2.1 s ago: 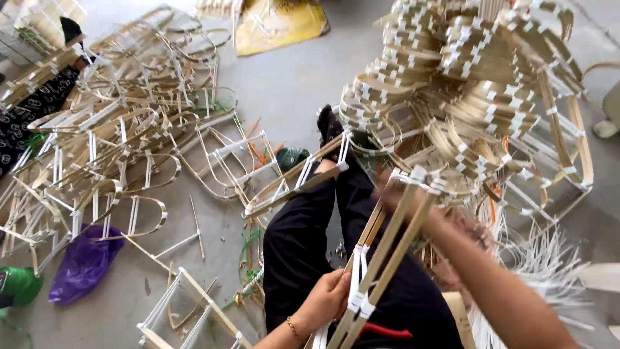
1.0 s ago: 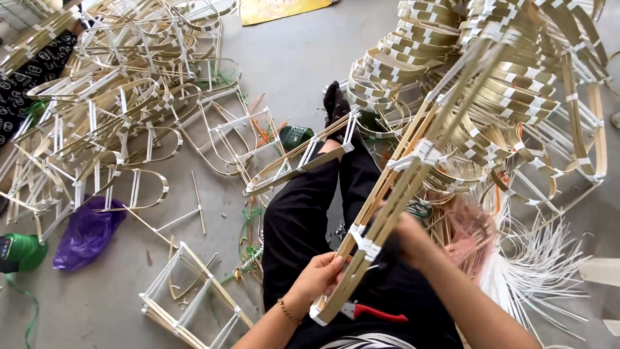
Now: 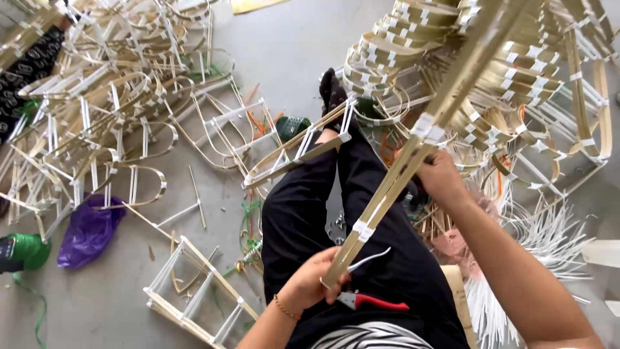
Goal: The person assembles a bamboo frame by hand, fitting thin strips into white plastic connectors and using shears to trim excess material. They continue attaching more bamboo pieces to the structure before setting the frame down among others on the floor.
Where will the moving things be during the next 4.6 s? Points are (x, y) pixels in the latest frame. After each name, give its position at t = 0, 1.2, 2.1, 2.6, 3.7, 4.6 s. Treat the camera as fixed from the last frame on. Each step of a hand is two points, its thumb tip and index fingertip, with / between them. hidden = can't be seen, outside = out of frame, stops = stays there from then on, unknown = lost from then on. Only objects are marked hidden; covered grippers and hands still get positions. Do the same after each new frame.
U-shaped bamboo frame with white rungs: (421, 136) (418, 128) (279, 203) (304, 174) (291, 168) (364, 179)
black-handled knife: (417, 184) (358, 217) (360, 188) (355, 205) (424, 211) hidden
left hand: (343, 266)/(354, 255) (353, 252)/(362, 231) (345, 239)/(356, 227) (349, 241)/(349, 231) (322, 219)/(327, 212) (304, 157)/(298, 142)
right hand: (404, 158)/(396, 158) (353, 219)/(363, 198) (349, 190)/(350, 178) (348, 212)/(355, 188) (413, 218)/(435, 182) (409, 223)/(401, 216)

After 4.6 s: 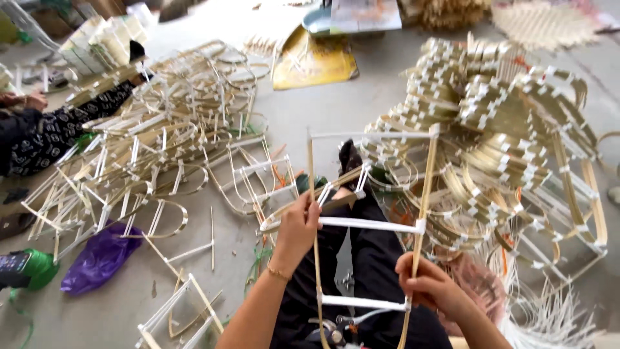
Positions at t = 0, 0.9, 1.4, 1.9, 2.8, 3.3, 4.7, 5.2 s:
U-shaped bamboo frame with white rungs: (371, 228) (395, 250) (389, 231) (269, 178) (260, 167) stops
U-shaped bamboo frame with white rungs: (320, 199) (320, 199) (320, 199) (320, 199) (297, 183) (333, 177) (353, 185) (374, 193)
left hand: (319, 202)/(315, 190) (321, 226)/(331, 213) (331, 306)/(338, 285) (240, 200)/(219, 188) (278, 193)/(280, 201) (264, 205)/(286, 203) (312, 237)/(310, 220) (317, 246)/(331, 236)
right hand: (411, 277)/(403, 270) (455, 253)/(447, 232) (443, 255)/(439, 233) (419, 268)/(412, 244) (418, 293)/(411, 280) (371, 278)/(362, 247) (385, 273)/(385, 245) (378, 270)/(377, 242)

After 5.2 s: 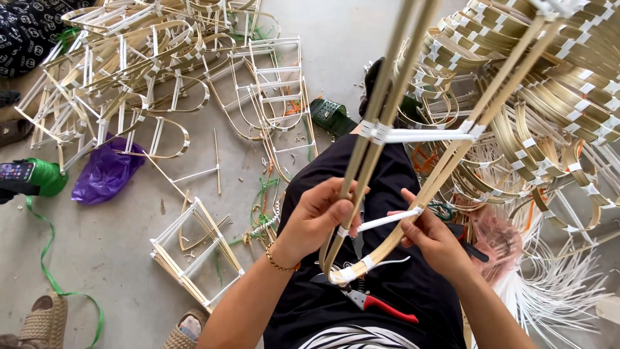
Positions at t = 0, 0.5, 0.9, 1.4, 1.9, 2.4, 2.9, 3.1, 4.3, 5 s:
U-shaped bamboo frame with white rungs: (418, 141) (366, 231) (362, 239) (383, 250) (384, 254) (378, 252) (371, 230) stops
short notched bamboo stick: hidden hidden hidden hidden hidden hidden (273, 256) (276, 256) (281, 220) (353, 225)
left hand: (347, 205)/(364, 193) (343, 278)/(349, 269) (321, 293)/(320, 264) (318, 298)/(303, 281) (318, 293)/(304, 283) (271, 268)/(258, 252) (288, 270)/(284, 274) (290, 265)/(284, 273) (278, 252)/(292, 243) (347, 295)/(353, 259)
right hand: (403, 224)/(404, 194) (410, 320)/(387, 287) (356, 230)/(348, 208) (331, 215)/(325, 205) (336, 217)/(329, 213) (343, 220)/(339, 202) (354, 224)/(350, 206) (357, 230)/(352, 213) (327, 244)/(313, 227) (352, 204)/(352, 231)

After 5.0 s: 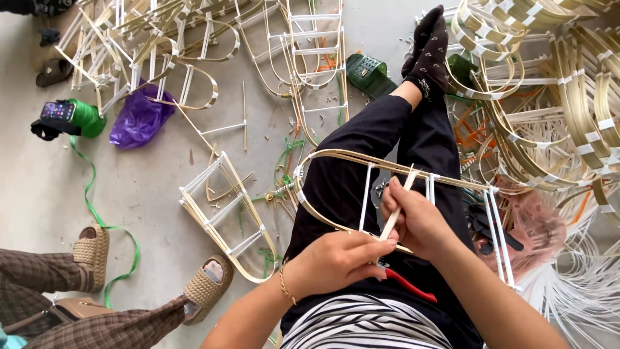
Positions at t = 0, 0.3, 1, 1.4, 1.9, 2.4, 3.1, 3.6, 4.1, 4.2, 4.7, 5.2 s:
U-shaped bamboo frame with white rungs: (407, 208) (407, 208) (407, 208) (407, 208) (439, 212) (431, 219) (427, 215) (432, 241) (430, 256) (431, 258) (431, 250) (443, 249)
short notched bamboo stick: (398, 206) (397, 220) (396, 264) (413, 260) (468, 218) (375, 219) (370, 224) (364, 253) (361, 261) stops
left hand: (383, 280)/(396, 245) (388, 275)/(392, 252) (379, 250)/(386, 215) (385, 220)/(395, 192) (370, 165)/(367, 161) (348, 191)/(357, 176) (345, 186)/(359, 176) (347, 220)/(358, 206) (355, 247)/(360, 235) (359, 252)/(359, 238) (362, 245)/(358, 241) (366, 243)/(356, 241)
right hand: (396, 180)/(393, 209) (397, 193)/(394, 221) (372, 255)/(367, 251) (385, 254)/(387, 257) (457, 216)/(445, 218) (370, 215)/(367, 218) (364, 222)/(369, 222) (357, 252)/(369, 257) (355, 263)/(368, 267) (355, 264)/(363, 265) (357, 258)/(367, 264) (354, 256)/(364, 265)

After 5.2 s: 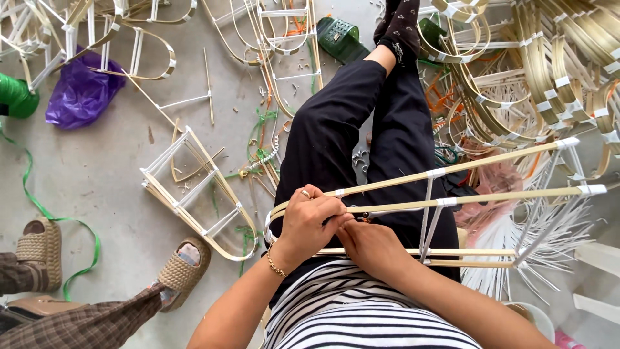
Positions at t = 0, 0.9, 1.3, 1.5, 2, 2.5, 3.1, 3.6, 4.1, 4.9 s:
U-shaped bamboo frame with white rungs: (426, 215) (417, 206) (418, 198) (408, 193) (407, 189) (379, 168) (379, 166) (379, 164) (386, 161) (406, 185)
short notched bamboo stick: (347, 233) (345, 230) (349, 223) (344, 223) (336, 216) (320, 207) (321, 210) (323, 206) (331, 203) (336, 219)
left hand: (351, 217)/(340, 216) (345, 201)/(334, 201) (342, 190)/(333, 189) (337, 189)/(327, 189) (331, 188)/(320, 188) (308, 169)/(297, 172) (308, 174)/(297, 176) (308, 171)/(299, 173) (296, 157)/(305, 168) (330, 185)/(320, 187)
right hand: (338, 231)/(348, 239) (462, 193)/(451, 206) (428, 240)/(423, 215) (418, 247)/(421, 223) (342, 242)/(341, 223) (364, 250)/(351, 227) (368, 241)/(345, 226) (362, 238)/(344, 229) (377, 240)/(352, 228) (372, 256)/(351, 242)

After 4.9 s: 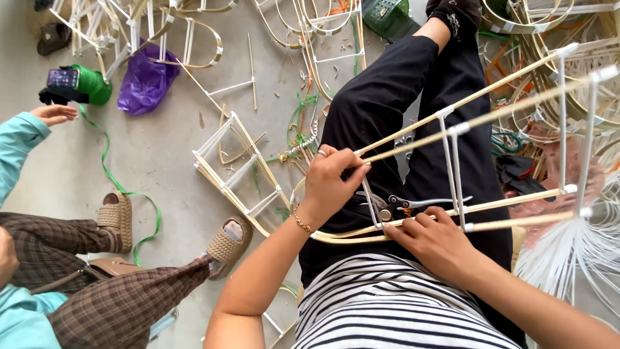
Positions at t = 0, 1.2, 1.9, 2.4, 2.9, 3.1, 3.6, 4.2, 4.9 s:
U-shaped bamboo frame with white rungs: (448, 170) (448, 189) (468, 192) (469, 195) (474, 198) (469, 194) (487, 193) (471, 187) (445, 155)
short notched bamboo stick: (371, 202) (400, 202) (399, 213) (395, 214) (394, 220) (393, 221) (394, 220) (393, 206) (377, 178)
left hand: (367, 167)/(357, 168) (369, 176)/(378, 169) (389, 171)/(402, 167) (383, 184)/(392, 180) (394, 202)/(394, 195) (394, 198)/(393, 194) (395, 188)/(391, 185) (397, 172)/(393, 164) (370, 140)/(365, 140)
right hand: (408, 242)/(387, 226) (394, 199)/(394, 202) (393, 209)/(397, 212) (386, 209)/(398, 219) (389, 210)/(389, 217) (388, 209)/(389, 216) (387, 204)/(388, 208) (389, 184)/(389, 192) (398, 236)/(391, 209)

